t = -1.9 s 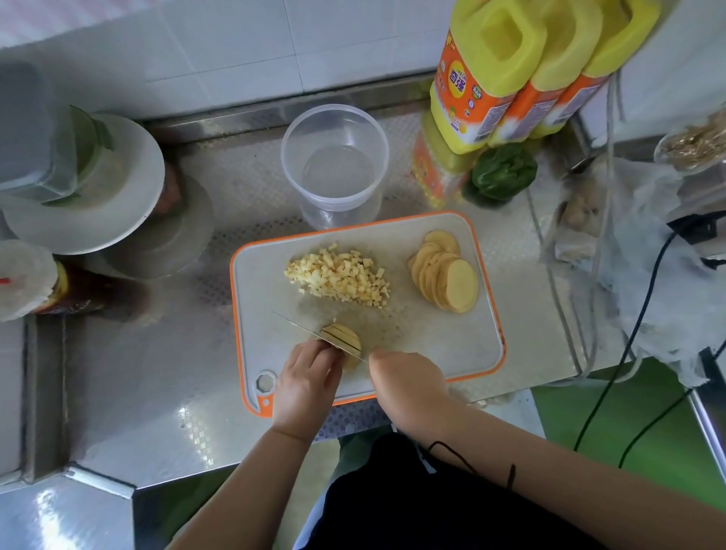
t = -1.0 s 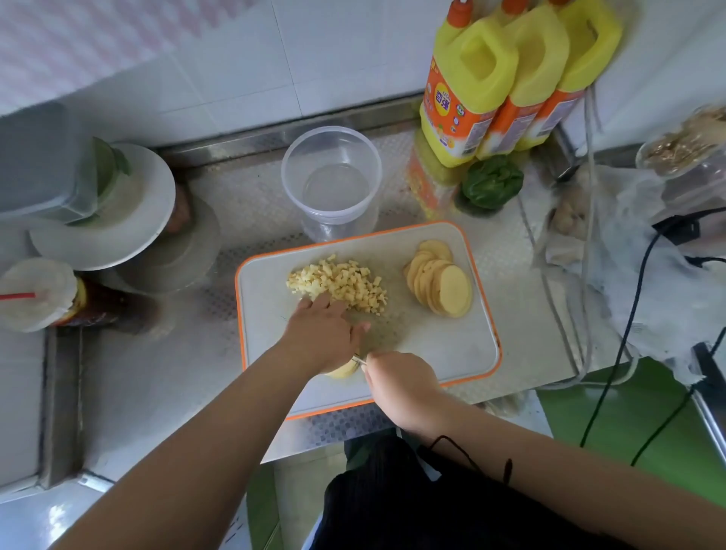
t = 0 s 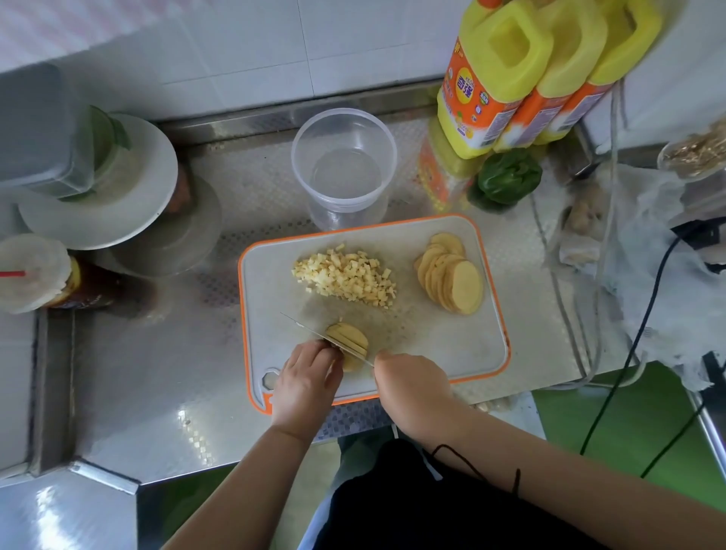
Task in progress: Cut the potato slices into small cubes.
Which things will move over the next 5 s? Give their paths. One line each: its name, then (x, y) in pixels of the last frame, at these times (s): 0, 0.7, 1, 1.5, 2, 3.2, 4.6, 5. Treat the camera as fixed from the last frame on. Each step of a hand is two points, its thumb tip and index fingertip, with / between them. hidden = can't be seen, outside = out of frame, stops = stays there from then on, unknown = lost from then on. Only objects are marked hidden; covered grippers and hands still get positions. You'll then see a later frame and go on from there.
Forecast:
steel cleaver with black handle: (343, 346) (365, 362) (367, 359) (343, 352) (344, 346) (347, 340) (342, 357) (336, 367)
stack of potato slices: (346, 345) (350, 359) (353, 365) (346, 345) (347, 346) (350, 353) (345, 347) (343, 348)
left hand: (337, 355)/(334, 355) (376, 320)/(351, 327) (390, 301)/(370, 302) (337, 363)/(337, 362) (341, 361)/(341, 359) (324, 337)/(318, 338) (338, 378)/(337, 368) (333, 376)/(333, 371)
right hand: (401, 377)/(389, 368) (390, 374)/(387, 374) (378, 357)/(389, 360) (385, 373)/(384, 372) (382, 375)/(381, 376) (375, 359)/(386, 361) (375, 378)/(378, 378) (382, 392)/(377, 385)

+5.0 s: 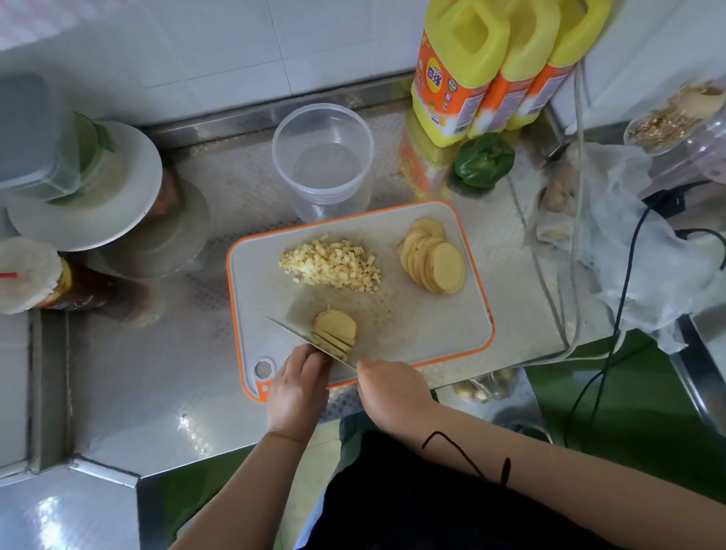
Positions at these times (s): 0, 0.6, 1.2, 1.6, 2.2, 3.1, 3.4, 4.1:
steel cleaver with black handle: (326, 352) (335, 348) (373, 287) (372, 285) (357, 303) (349, 307) (347, 313) (341, 307)
left hand: (323, 360)/(323, 356) (324, 360)/(323, 353) (332, 349)/(359, 304) (337, 347)/(343, 302) (355, 334)/(311, 311) (340, 325)/(336, 328) stops
right hand: (371, 373)/(367, 367) (360, 361)/(358, 352) (401, 313)/(404, 306) (403, 312)/(404, 305) (378, 309)/(393, 314) (373, 320)/(381, 321) (389, 375)/(393, 356) (365, 319)/(378, 324)

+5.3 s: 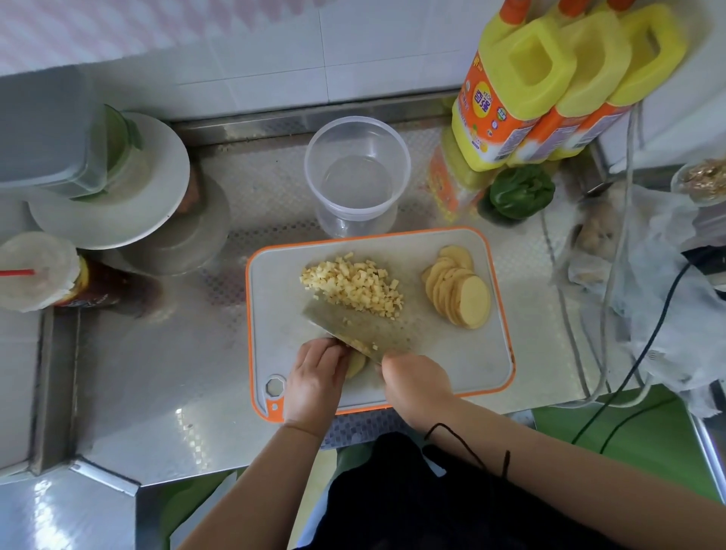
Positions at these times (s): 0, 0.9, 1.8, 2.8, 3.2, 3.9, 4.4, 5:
steel cleaver with black handle: (360, 333) (351, 342) (350, 347) (341, 345) (336, 359) (334, 349) (324, 357) (350, 317)
stack of potato slices: (353, 356) (351, 351) (352, 349) (353, 348) (349, 349) (348, 347) (345, 346) (340, 349)
left hand: (343, 352)/(341, 349) (343, 355)/(339, 353) (342, 360)/(337, 357) (334, 367)/(337, 366) (331, 371)/(331, 369) (322, 372)/(325, 372) (322, 369)/(325, 369) (343, 372)/(333, 361)
right hand: (387, 364)/(390, 362) (389, 376)/(389, 369) (390, 383)/(387, 381) (364, 366)/(380, 372) (372, 382)/(374, 382) (361, 371)/(372, 375) (362, 383)/(364, 372) (364, 342)/(385, 359)

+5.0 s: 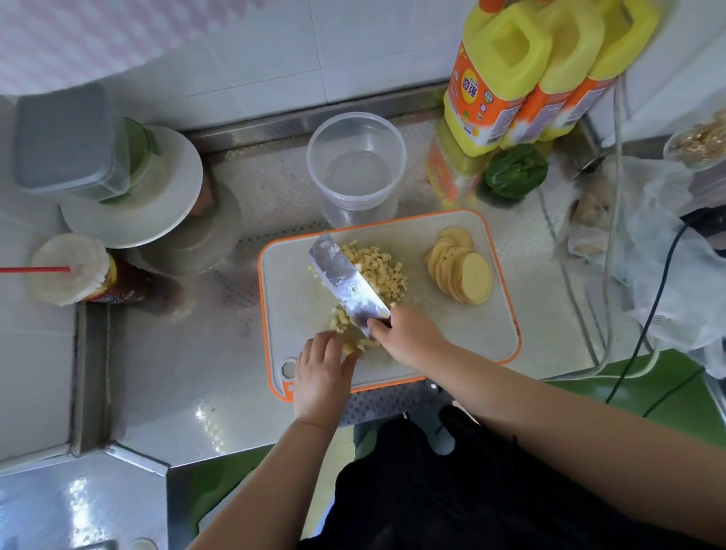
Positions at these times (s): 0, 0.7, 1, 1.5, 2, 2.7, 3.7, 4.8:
steel cleaver with black handle: (357, 295) (349, 323) (341, 343) (341, 338) (338, 341) (361, 337) (373, 288) (379, 303)
stack of potato slices: (351, 330) (357, 323) (357, 323) (357, 323) (357, 323) (365, 318) (359, 291) hidden
left hand: (354, 351)/(345, 342) (333, 364)/(335, 363) (329, 362)/(334, 361) (324, 357)/(333, 353) (325, 355)/(335, 356) (296, 344)/(297, 342) (316, 279)/(313, 267) (397, 327)/(419, 264)
right hand: (372, 319)/(393, 333) (376, 339)/(397, 350) (371, 355)/(385, 355) (374, 348)/(380, 343) (386, 366)/(379, 357) (387, 349)/(411, 358) (394, 299)/(407, 281) (414, 308)/(415, 254)

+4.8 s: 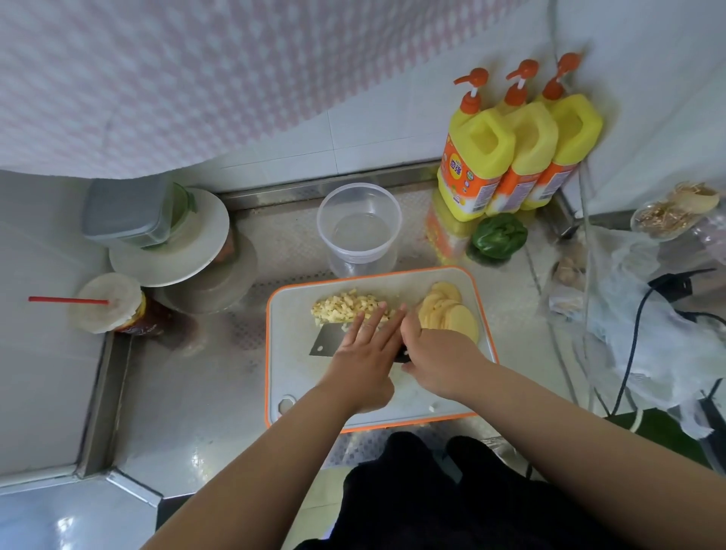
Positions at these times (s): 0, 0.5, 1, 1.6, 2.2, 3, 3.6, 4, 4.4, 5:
steel cleaver with black handle: (369, 346) (398, 340) (413, 307) (373, 312) (404, 323) (508, 287) (514, 296) (508, 301) (506, 297) (483, 288)
small stack of round potato slices: (461, 323) (461, 323) (461, 323) (461, 323) (461, 323) (464, 328) (473, 334) (469, 339) (466, 334) (435, 348)
left hand: (386, 369)/(406, 313) (371, 372)/(364, 304) (352, 319)/(321, 296) (279, 311)/(322, 318) (342, 355)/(329, 321) (467, 337)/(449, 291) (467, 363)/(460, 311) (444, 371)/(472, 326) (456, 340)/(463, 319) (427, 339)/(425, 327)
right hand: (400, 351)/(403, 303) (424, 353)/(426, 325) (448, 338)/(455, 329) (400, 347)/(398, 334) (414, 343)/(425, 342) (522, 314)/(527, 317) (528, 320)/(531, 323) (519, 322)/(521, 327) (518, 321)/(521, 327) (494, 319)/(496, 320)

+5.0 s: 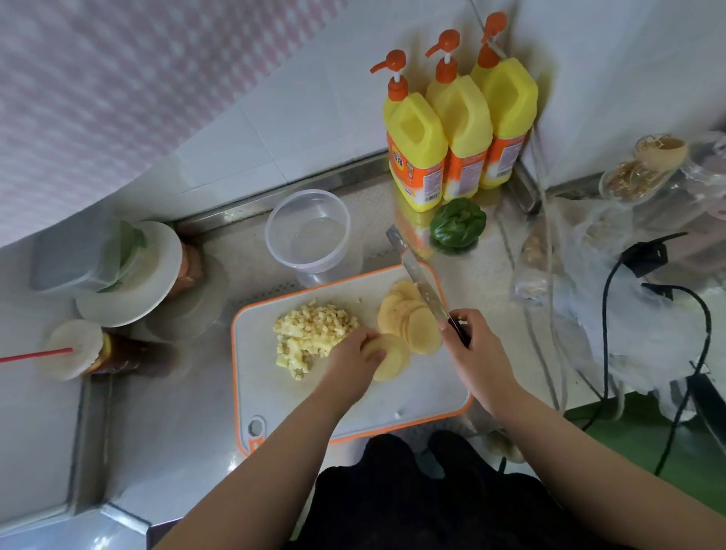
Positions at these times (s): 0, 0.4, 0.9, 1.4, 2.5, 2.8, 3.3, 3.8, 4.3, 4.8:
steel cleaver with black handle: (428, 289) (453, 290) (455, 294) (431, 307) (390, 348) (386, 351) (380, 354) (365, 357) (354, 359) (339, 383)
small stack of round potato slices: (387, 356) (382, 358) (376, 360) (370, 362) (342, 378) (337, 387) (339, 392) (335, 401) (336, 404) (341, 401)
left hand: (379, 348)/(378, 335) (416, 326)/(403, 307) (426, 332)/(414, 304) (363, 365)/(356, 352) (328, 386)/(348, 351) (346, 408)/(337, 356) (326, 401)/(342, 372) (331, 412)/(333, 370) (335, 415)/(341, 371) (340, 413)/(339, 406)
right hand: (440, 321)/(446, 321) (464, 323)/(468, 322) (470, 326)/(475, 327) (451, 341)/(456, 331) (410, 378)/(417, 363) (408, 383)/(414, 369) (401, 385)/(408, 369) (397, 382)/(412, 395) (384, 377)/(396, 379) (356, 385)/(376, 387)

